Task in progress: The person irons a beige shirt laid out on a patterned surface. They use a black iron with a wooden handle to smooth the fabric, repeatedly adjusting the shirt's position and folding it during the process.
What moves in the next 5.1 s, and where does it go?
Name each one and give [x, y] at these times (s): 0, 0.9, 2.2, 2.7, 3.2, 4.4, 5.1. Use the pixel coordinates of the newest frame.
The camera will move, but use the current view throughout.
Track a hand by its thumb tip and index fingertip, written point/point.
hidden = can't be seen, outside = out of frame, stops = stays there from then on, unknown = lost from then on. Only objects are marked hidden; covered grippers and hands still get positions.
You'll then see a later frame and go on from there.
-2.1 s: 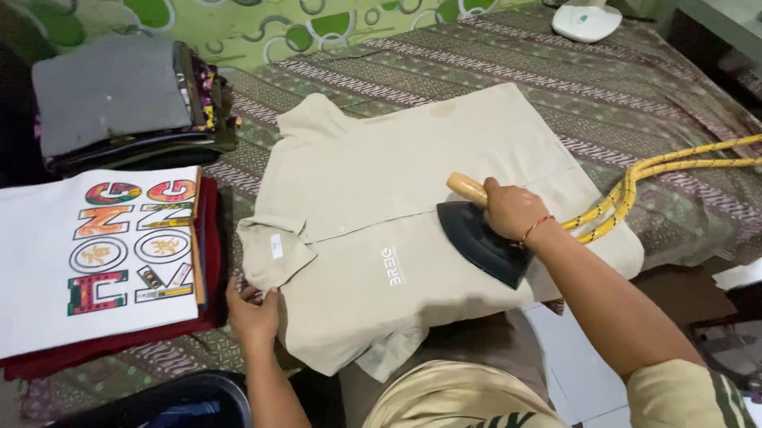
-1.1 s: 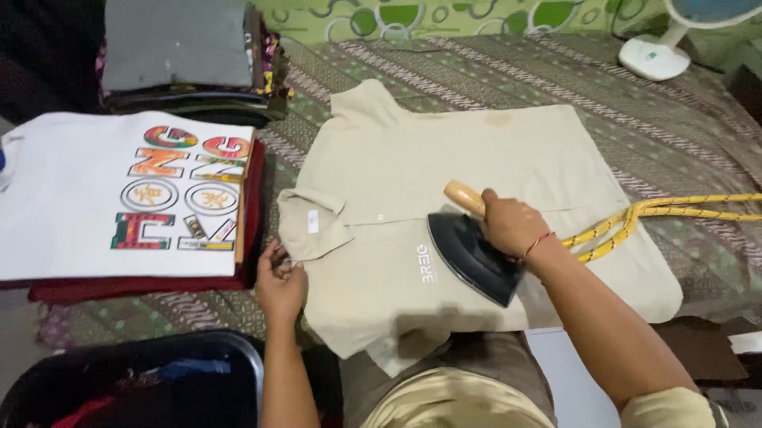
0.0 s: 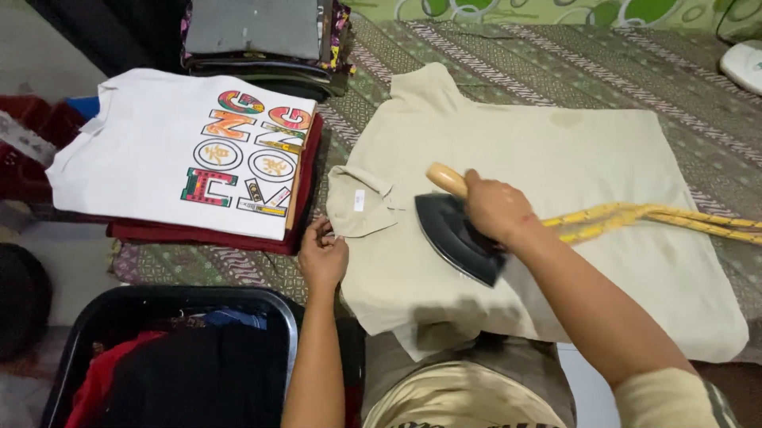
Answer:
beige collared shirt: [524, 214] [529, 219] [511, 221] [520, 216] [505, 206] [522, 206] [523, 214]
black iron with wooden handle: [462, 229] [519, 251] [756, 277] [703, 238] [439, 178] [463, 205] [428, 234]
left hand: [340, 240]/[325, 218] [347, 237]/[336, 218] [359, 242]/[330, 229] [349, 237]/[336, 215] [350, 229]/[348, 223] [366, 226]/[358, 225] [354, 223]/[347, 227]
right hand: [474, 196]/[473, 190] [532, 229]/[528, 204] outside [712, 198]/[721, 192] [455, 153]/[451, 131] [472, 181]/[469, 167] [433, 204]/[425, 196]

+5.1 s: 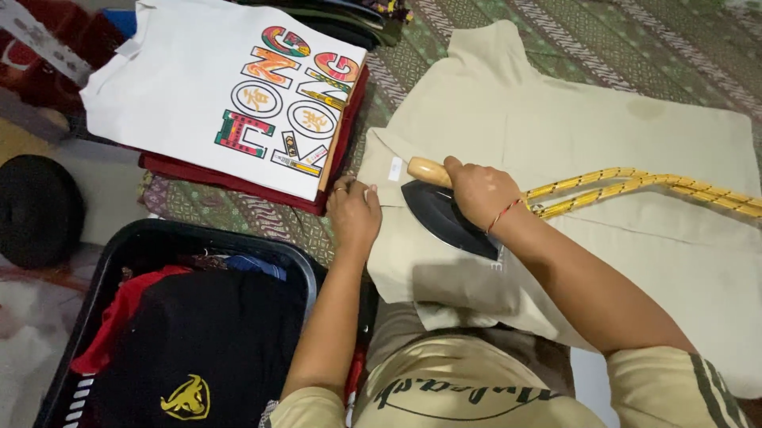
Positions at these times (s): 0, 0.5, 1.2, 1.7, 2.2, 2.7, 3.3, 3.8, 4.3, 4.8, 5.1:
beige collared shirt: [560, 208] [556, 203] [564, 202] [540, 198] [536, 205] [544, 208] [560, 207] [567, 209] [584, 261] [593, 261] [563, 243]
black iron with wooden handle: [450, 212] [427, 217] [433, 212] [566, 259] [761, 293] outside outside stops
left hand: [374, 189]/[366, 191] [351, 199]/[356, 186] [360, 188]/[350, 171] [369, 212]/[344, 186] [356, 210]/[338, 185] [381, 181]/[376, 154] [403, 126]/[382, 124] [400, 118]/[384, 124] [393, 202]/[388, 192] [467, 99]/[446, 99] [471, 98]/[461, 98]
right hand: [461, 181]/[455, 170] [433, 185]/[427, 175] [447, 177]/[443, 168] [616, 240]/[608, 230] outside outside [753, 219]/outside outside outside [577, 145]/[582, 132] [519, 108]/[527, 103]

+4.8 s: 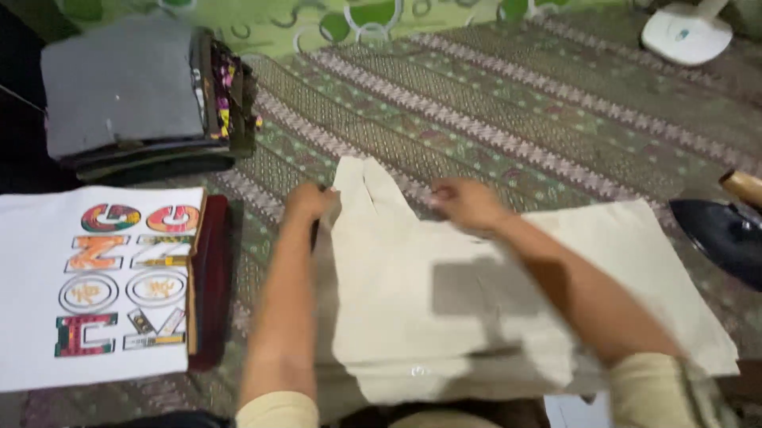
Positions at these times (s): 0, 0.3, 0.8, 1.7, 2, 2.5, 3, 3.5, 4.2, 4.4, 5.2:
beige collared shirt: [506, 297] [477, 286] [481, 280] [453, 294] [471, 301] [473, 293] [450, 284] [441, 287] [435, 292] [434, 293] [454, 286]
black iron with wooden handle: [726, 228] [726, 228] [726, 228] [727, 227] [726, 244] [607, 173] [401, 180] [377, 161] [356, 228] [352, 229] [420, 154]
left hand: [333, 193]/[319, 195] [346, 183]/[340, 184] [337, 162]/[333, 155] [321, 231]/[309, 243] [313, 243]/[295, 248] [304, 260]/[295, 265] [306, 259]/[299, 255] [301, 257]/[296, 256] [273, 283]/[267, 280] [267, 284]/[261, 281] [305, 272]/[296, 270]
right hand: [434, 208]/[439, 191] [388, 179]/[396, 170] [408, 173]/[411, 153] [702, 175]/[740, 146] [760, 236]/outside [625, 161]/[624, 147] [399, 151]/[396, 149] [367, 133]/[368, 137] [347, 206]/[334, 203] [344, 208]/[332, 205] [419, 126]/[415, 117]

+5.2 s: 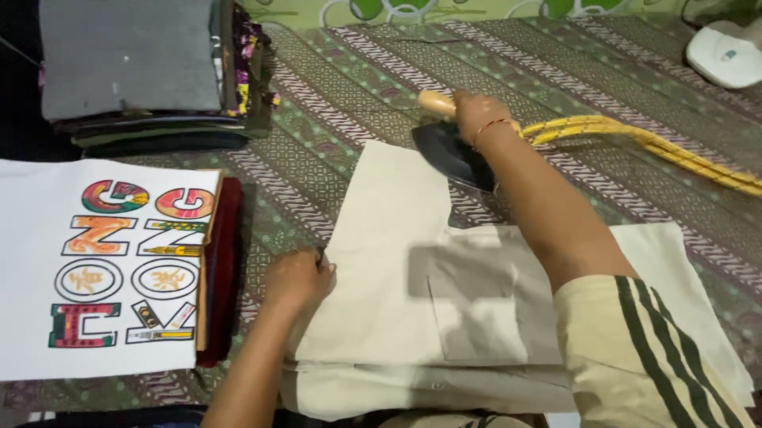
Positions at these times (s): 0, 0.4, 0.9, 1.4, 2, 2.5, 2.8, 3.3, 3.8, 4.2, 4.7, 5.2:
beige collared shirt: [494, 303] [483, 304] [476, 298] [478, 297] [501, 316] [473, 346] [470, 348] [489, 270] outside [499, 126] [490, 197] [489, 199]
black iron with wooden handle: [458, 146] [582, 158] [738, 209] outside stops
left hand: [329, 271]/[317, 266] [329, 259]/[315, 266] [323, 257]/[307, 260] [329, 234]/[311, 237] [301, 207]/[291, 213] [297, 313]/[286, 309] [300, 319]/[295, 316] [276, 176]/[263, 178] outside [311, 199]/[314, 191] [301, 320]/[304, 313] [351, 290]/[331, 273]
right hand: [464, 115]/[460, 104] [592, 129]/[603, 125] outside [661, 243]/[655, 227] outside [683, 355]/[669, 304] [664, 362]/[660, 332] outside outside [690, 220]/[688, 202] [691, 329]/[682, 309] [662, 346]/[673, 322]

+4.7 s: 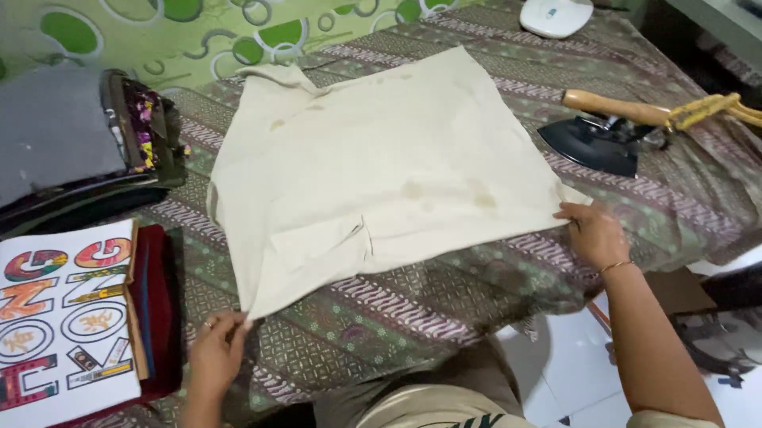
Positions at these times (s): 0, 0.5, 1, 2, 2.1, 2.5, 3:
beige collared shirt: [381, 172] [379, 174] [378, 180] [384, 191] [384, 191] [382, 185] [383, 184]
left hand: [245, 326]/[247, 320] [285, 287]/[267, 281] [279, 330]/[282, 321] [292, 372]/[289, 355] [293, 341]/[285, 327] [402, 314]/[392, 290] [386, 319]/[394, 291]
right hand: [571, 225]/[561, 213] [543, 241]/[544, 220] [367, 266]/[373, 226] [515, 251]/[517, 247] [568, 230]/[566, 223] [587, 207]/[599, 207] [596, 209]/[606, 200]

